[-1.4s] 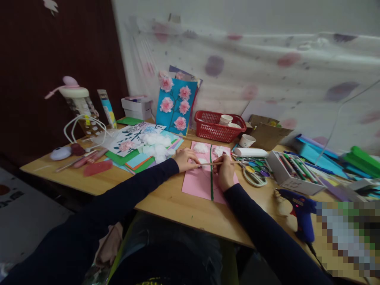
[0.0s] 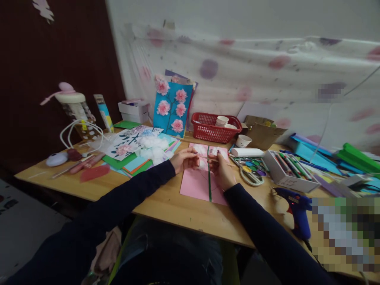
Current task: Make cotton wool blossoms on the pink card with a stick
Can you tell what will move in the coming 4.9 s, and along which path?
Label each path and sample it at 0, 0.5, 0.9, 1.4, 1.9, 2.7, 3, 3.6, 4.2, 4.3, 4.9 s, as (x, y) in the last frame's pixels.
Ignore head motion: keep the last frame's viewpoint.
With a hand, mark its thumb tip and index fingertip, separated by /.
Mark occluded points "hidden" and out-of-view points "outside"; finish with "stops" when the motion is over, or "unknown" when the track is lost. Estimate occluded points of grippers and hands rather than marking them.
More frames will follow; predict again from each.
thin pink-brown craft stick: (215, 160) (215, 166) (209, 168) (208, 168) (211, 166) (225, 166) (238, 156) (235, 158) (234, 163) (234, 163) (221, 168)
left hand: (199, 154)/(195, 156) (185, 163)/(187, 161) (189, 172)/(193, 171) (184, 167)/(188, 169) (184, 160)/(188, 164) (188, 161)/(191, 172) (186, 162)/(184, 181) (130, 161)/(132, 163) (143, 146)/(142, 147) (145, 141)/(142, 142) (204, 167)/(202, 165)
right hand: (218, 152)/(210, 158) (215, 153)/(211, 167) (210, 157)/(204, 168) (211, 158)/(202, 164) (214, 157)/(202, 162) (241, 160)/(224, 164) (247, 148)/(231, 153) (238, 149)/(228, 153) (233, 153)/(222, 158) (234, 153)/(222, 158) (225, 156)/(217, 167)

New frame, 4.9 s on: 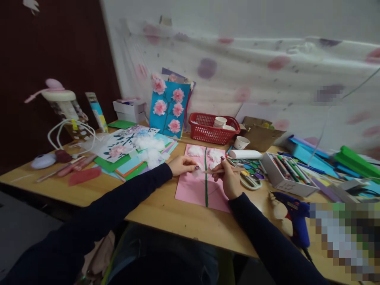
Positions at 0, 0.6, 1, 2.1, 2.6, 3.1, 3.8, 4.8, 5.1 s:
small white cotton wool piece: (198, 172) (194, 179) (195, 179) (197, 180) (199, 179) (197, 168) (198, 167) (197, 169) hidden
left hand: (201, 170)/(198, 168) (200, 179)/(200, 174) (202, 177)/(201, 172) (200, 181)/(200, 178) (199, 180)/(197, 177) (192, 158)/(192, 163) (195, 164)/(191, 160) (194, 168)/(197, 169) (196, 169)/(198, 170)
right hand: (222, 159)/(215, 171) (217, 162)/(212, 174) (216, 161)/(211, 173) (219, 161)/(215, 173) (221, 161)/(215, 172) (223, 160)/(217, 165) (217, 163)/(211, 171) (219, 161)/(212, 170) (215, 161)/(208, 171)

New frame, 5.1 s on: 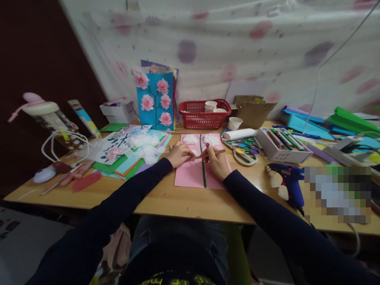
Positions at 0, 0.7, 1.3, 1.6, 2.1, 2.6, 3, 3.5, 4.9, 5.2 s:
small white cotton wool piece: hidden hidden hidden hidden hidden hidden hidden (161, 137) (190, 162) (189, 161)

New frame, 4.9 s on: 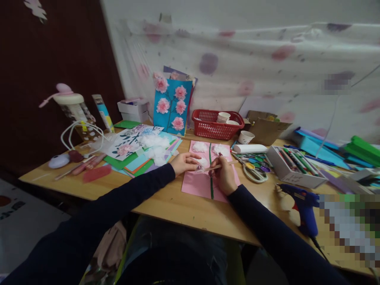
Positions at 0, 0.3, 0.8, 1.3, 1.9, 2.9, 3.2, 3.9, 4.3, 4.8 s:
small white cotton wool piece: (200, 170) (199, 169) (199, 168) (200, 172) (201, 173) (201, 162) (201, 162) (201, 162) (201, 161) hidden
left hand: (201, 169)/(200, 159) (200, 168)/(200, 161) (201, 170)/(200, 160) (199, 176)/(202, 164) (201, 178)/(204, 166) (198, 166)/(200, 154) (199, 165)/(201, 153) (199, 166)/(201, 155) (199, 166)/(202, 155) (192, 153)/(196, 147)
right hand: (219, 156)/(214, 167) (220, 155)/(215, 165) (227, 154)/(221, 163) (221, 155)/(216, 168) (220, 155)/(214, 167) (216, 154)/(211, 163) (220, 154)/(213, 163) (212, 156)/(208, 166) (209, 155)/(205, 166) (222, 153)/(215, 165)

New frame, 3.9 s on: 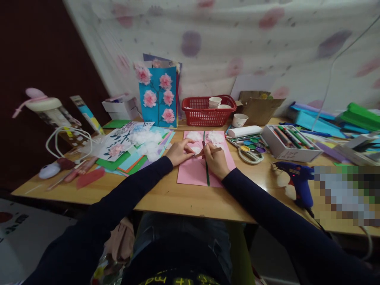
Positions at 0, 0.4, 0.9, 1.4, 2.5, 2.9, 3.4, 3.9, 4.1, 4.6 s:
small white cotton wool piece: hidden hidden hidden (169, 146) (191, 158) (190, 159) (191, 161) stops
left hand: (194, 156)/(195, 144) (194, 156)/(195, 145) (185, 144)/(188, 137) (163, 143)/(164, 141) (190, 159)/(191, 150) (190, 158)/(190, 151) (192, 164)/(192, 156) (191, 163)/(192, 155) (191, 164)/(192, 154) (192, 166)/(193, 153)
right hand: (204, 144)/(201, 154) (201, 144)/(199, 155) (214, 140)/(208, 152) (215, 139)/(209, 152) (209, 144)/(206, 154) (207, 146)/(204, 155) (207, 146)/(204, 156) (211, 144)/(208, 153) (215, 143)/(211, 152) (208, 147)/(205, 156)

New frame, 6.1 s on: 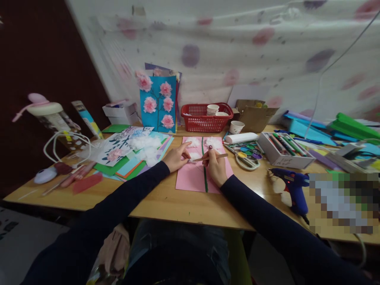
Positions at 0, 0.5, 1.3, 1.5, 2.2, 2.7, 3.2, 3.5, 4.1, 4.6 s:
left hand: (187, 160)/(192, 143) (188, 161)/(193, 145) (187, 160)/(192, 146) (184, 156)/(188, 144) (188, 163)/(190, 165) (179, 155)/(179, 159) (129, 144)/(126, 152) (98, 140)/(101, 150) (130, 154)/(127, 155) (126, 145)/(122, 146)
right hand: (210, 148)/(204, 159) (202, 151)/(198, 161) (211, 147)/(205, 159) (212, 146)/(208, 159) (210, 147)/(206, 158) (214, 144)/(203, 155) (219, 143)/(209, 154) (219, 142)/(210, 153) (216, 144)/(209, 154) (214, 144)/(209, 155)

